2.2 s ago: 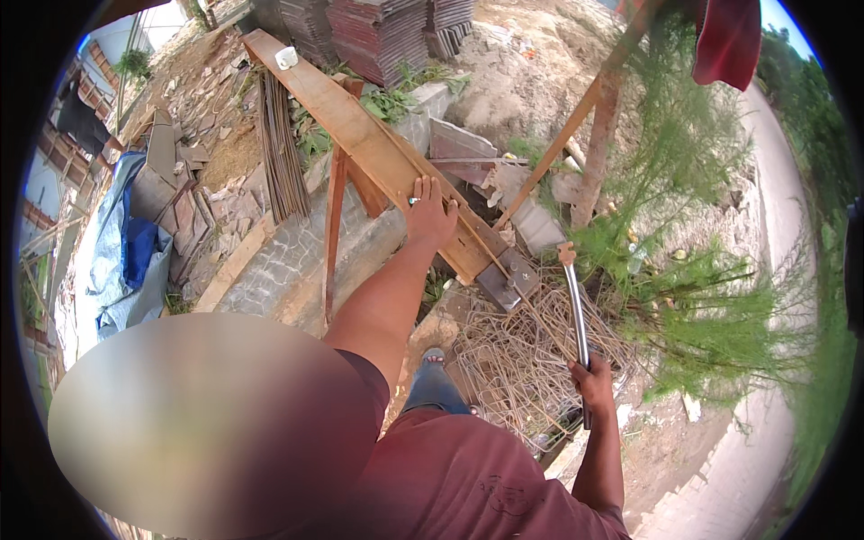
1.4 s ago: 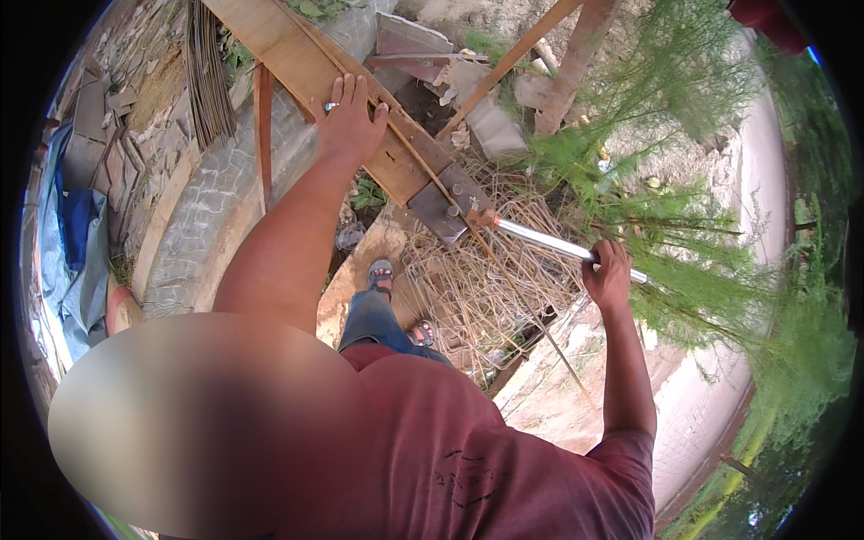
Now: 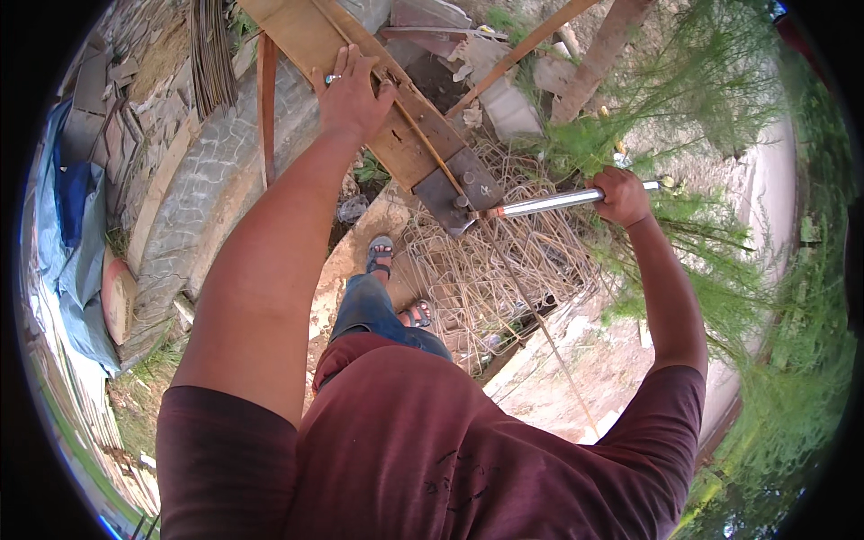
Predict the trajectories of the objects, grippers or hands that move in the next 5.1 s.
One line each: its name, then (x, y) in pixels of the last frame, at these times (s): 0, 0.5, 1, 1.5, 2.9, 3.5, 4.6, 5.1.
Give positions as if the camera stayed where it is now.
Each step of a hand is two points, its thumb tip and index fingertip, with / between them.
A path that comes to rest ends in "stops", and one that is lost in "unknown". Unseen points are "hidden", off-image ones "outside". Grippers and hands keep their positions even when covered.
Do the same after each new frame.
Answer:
chrome-handled rebar bending tool: (560, 201) (559, 207) (567, 201) (560, 201) (580, 273) (512, 288) (462, 298) (485, 303)
thin rusty rebar rod: (429, 148) (436, 147) (446, 147) (437, 140) (418, 321) (449, 122) (444, 125) (438, 130)
left hand: (385, 84)/(373, 57) (392, 77)/(366, 40) (530, 297)/(530, 305) (522, 286)/(527, 298) (356, 441)/(350, 452) (262, 389)/(254, 387) (236, 314)/(234, 325) (280, 288)/(272, 296)
right hand: (591, 186)/(604, 191) (595, 206)/(593, 201) (602, 198)/(601, 193) (599, 203)/(597, 198) (567, 280)/(580, 274) (521, 336)/(534, 335) (462, 358)/(453, 373) (493, 359)/(486, 376)

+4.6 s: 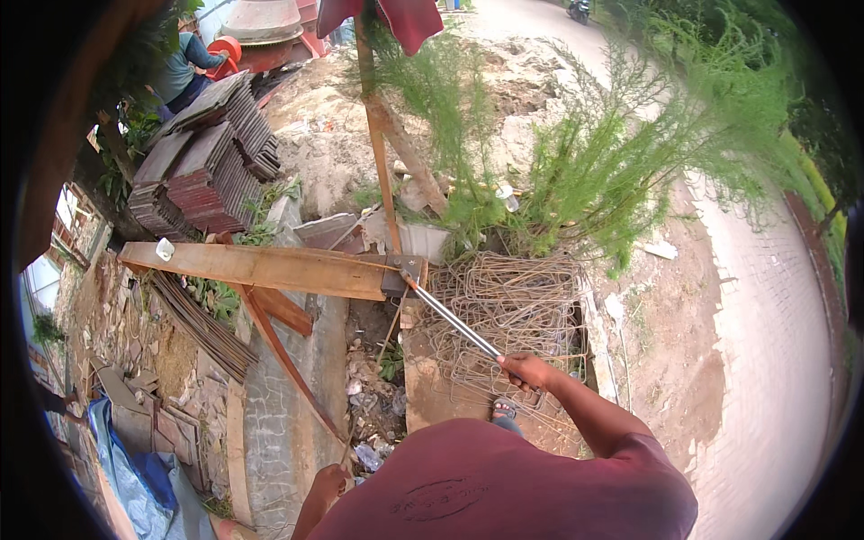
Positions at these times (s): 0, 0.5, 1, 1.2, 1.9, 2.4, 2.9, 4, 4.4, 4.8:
chrome-handled rebar bending tool: (462, 327) (473, 315) (467, 314) (477, 304) (404, 164) (433, 200) (446, 229) (464, 259) (510, 257) (512, 265)
thin rusty rebar rod: (378, 265) (374, 265) (375, 265) (373, 266) (313, 256) (367, 274) (393, 271) stops
left hand: (345, 464)/(350, 476) (362, 417)/(362, 431) (382, 404)/(381, 412) (389, 404)/(384, 410) (342, 451)/(353, 465) (370, 442)/(385, 454) (339, 395)/(340, 410) (341, 326)/(340, 343) stops
right hand: (499, 358)/(509, 376) (514, 338)/(527, 355) (507, 350)/(520, 356) (515, 351)/(526, 351) (447, 239)/(458, 237) (478, 260)/(493, 258) (480, 282)/(490, 279) (476, 296)/(487, 300) (546, 264)/(558, 261) (541, 243)/(551, 240)

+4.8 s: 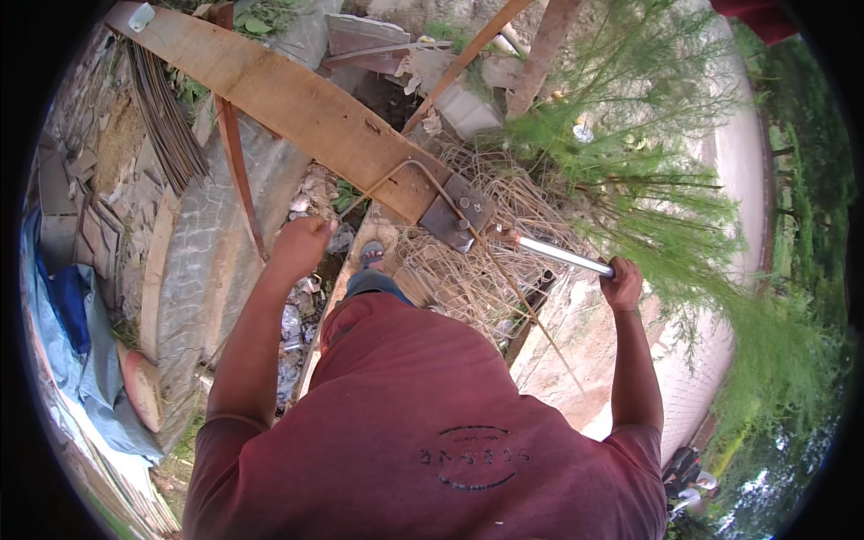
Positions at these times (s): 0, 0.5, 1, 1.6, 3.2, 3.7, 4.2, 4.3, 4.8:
chrome-handled rebar bending tool: (560, 254) (553, 215) (550, 218) (538, 187) (500, 284) (501, 313) (491, 297) (499, 285) (525, 276)
thin rusty rebar rod: (440, 189) (438, 195) (439, 191) (416, 145) (434, 167) (442, 154) (445, 188) (439, 212) (452, 178)
left hand: (333, 224)/(320, 238) (329, 228)/(317, 244) (332, 224)/(318, 239) (236, 314)/(215, 301) (221, 316)/(222, 321) (220, 291)/(222, 296) (229, 318)/(231, 321) (233, 345)/(236, 351) (243, 379)/(243, 380)
right hand: (603, 262)/(614, 272) (594, 184)/(604, 188) (595, 202)/(598, 203) (587, 198)/(588, 192) (520, 328)/(534, 324) (507, 355)/(517, 356) (492, 353)/(506, 349) (499, 338)/(512, 333) (537, 329)/(546, 326)

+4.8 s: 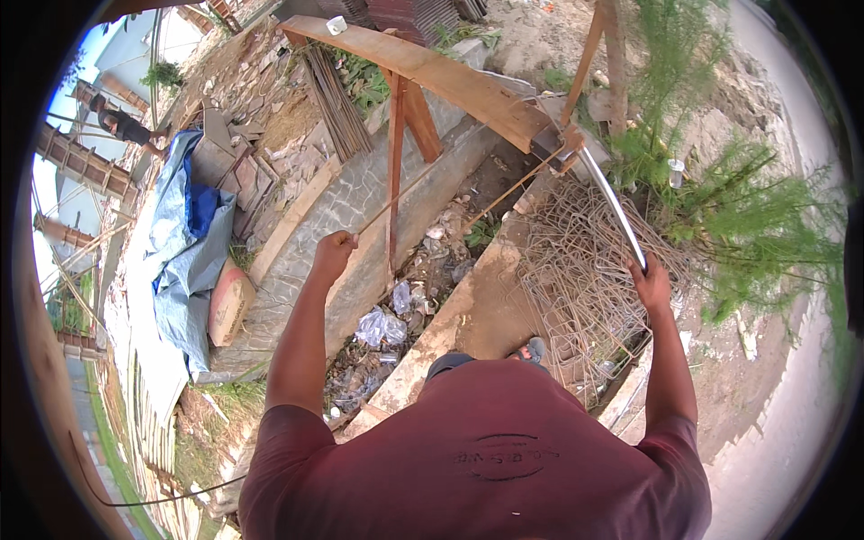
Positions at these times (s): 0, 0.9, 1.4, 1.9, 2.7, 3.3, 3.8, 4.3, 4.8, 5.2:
chrome-handled rebar bending tool: (614, 205) (612, 54) (691, 61) (661, 47) (594, 212) (666, 90) (613, 146) (632, 123) (645, 170) (619, 134)
thin rusty rebar rod: (551, 113) outside outside outside (456, 168) outside (435, 67) outside outside outside
left hand: (358, 241)/(355, 250) (514, 158)/(517, 137) outside unknown
right hand: (630, 260)/(640, 268) (561, 106)/(568, 114) (606, 122)/(608, 135) (611, 84)/(610, 85) (545, 239)/(549, 246) (625, 143)/(631, 145) (607, 200)/(617, 201) (603, 177)/(606, 187) (626, 162)/(613, 169) (606, 148)/(600, 158)

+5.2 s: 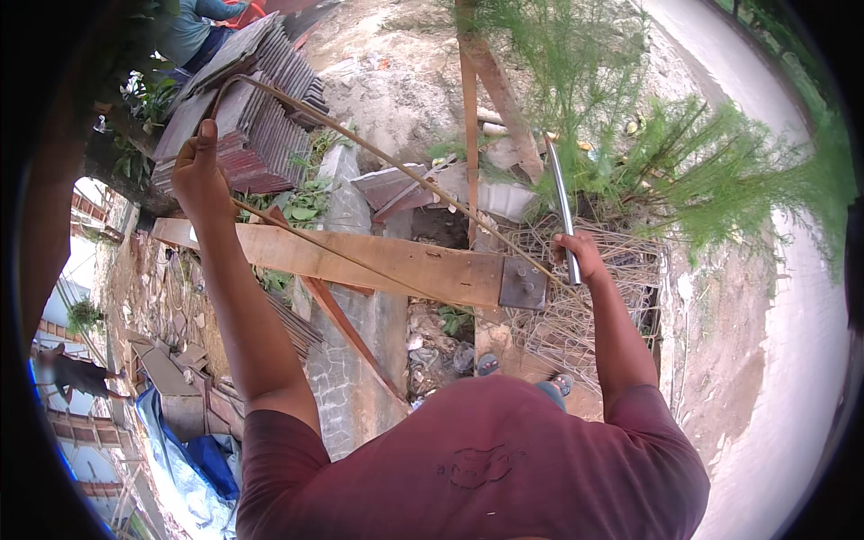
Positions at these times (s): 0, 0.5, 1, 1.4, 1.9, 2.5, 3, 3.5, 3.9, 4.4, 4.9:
chrome-handled rebar bending tool: (563, 209) (618, 165) (558, 196) (564, 221) (571, 235) (562, 247) (561, 238) (600, 228) (625, 269) (605, 238) (601, 242)
thin rusty rebar rod: (215, 111) (228, 204) (298, 249) (309, 260) (326, 256) (328, 243) (325, 247) (324, 246) (315, 248) (313, 283) (314, 284)
left hand: (203, 123)/(210, 149) (224, 198)/(235, 217) (294, 240)/(301, 253) (303, 253)/(314, 258) (328, 258)/(321, 260) (328, 246)/(319, 248) (327, 247)/(314, 252) (325, 246)/(311, 254) (317, 245)/(302, 256) (310, 246)/(295, 262) (310, 249)/(297, 260)
right hand: (559, 236)/(557, 247) (617, 212)/(611, 208) (574, 258)/(576, 250) (584, 280)/(593, 271) (582, 293)/(596, 288) (578, 292)/(589, 285) (578, 291)/(589, 283) (629, 291)/(639, 290) (668, 264)/(675, 262) (626, 195)/(628, 193) (618, 195)/(616, 194)

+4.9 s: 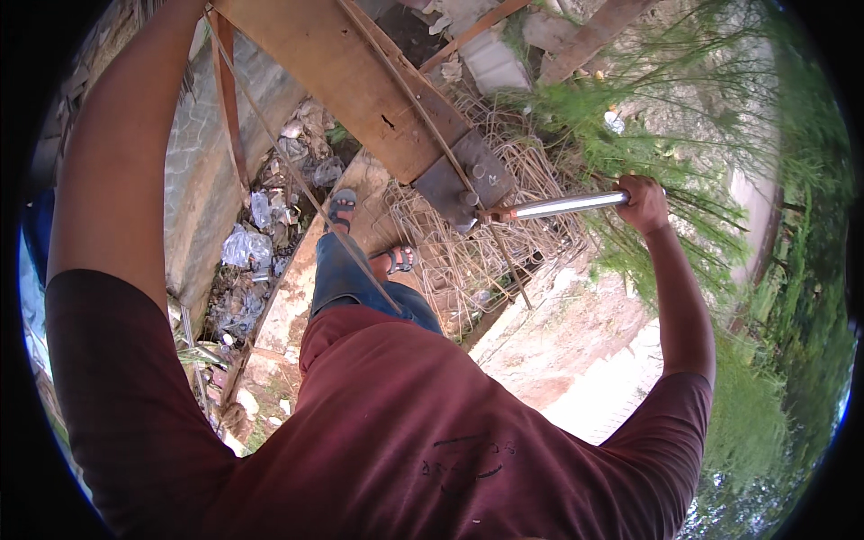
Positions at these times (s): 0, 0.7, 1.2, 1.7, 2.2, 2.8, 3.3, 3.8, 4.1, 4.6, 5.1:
chrome-handled rebar bending tool: (564, 205) (499, 283) (452, 297) (486, 279) (448, 226) (508, 250) (675, 237) (574, 203) (658, 243) (717, 232) (575, 199)
thin rusty rebar rod: (209, 13) outside outside outside outside outside outside outside outside hidden outside
left hand: outside outside outside outside outside (221, 24)/outside outside outside outside unknown
right hand: (625, 191)/(624, 189) (536, 339)/(537, 343) (446, 368)/(450, 375) (487, 341)/(491, 351) (399, 291)/(403, 296) (436, 287)/(434, 301) (576, 249)/(562, 260) (506, 220)/(498, 230) (571, 235)/(556, 247) (640, 227)/(619, 243) (513, 219)/(507, 239)

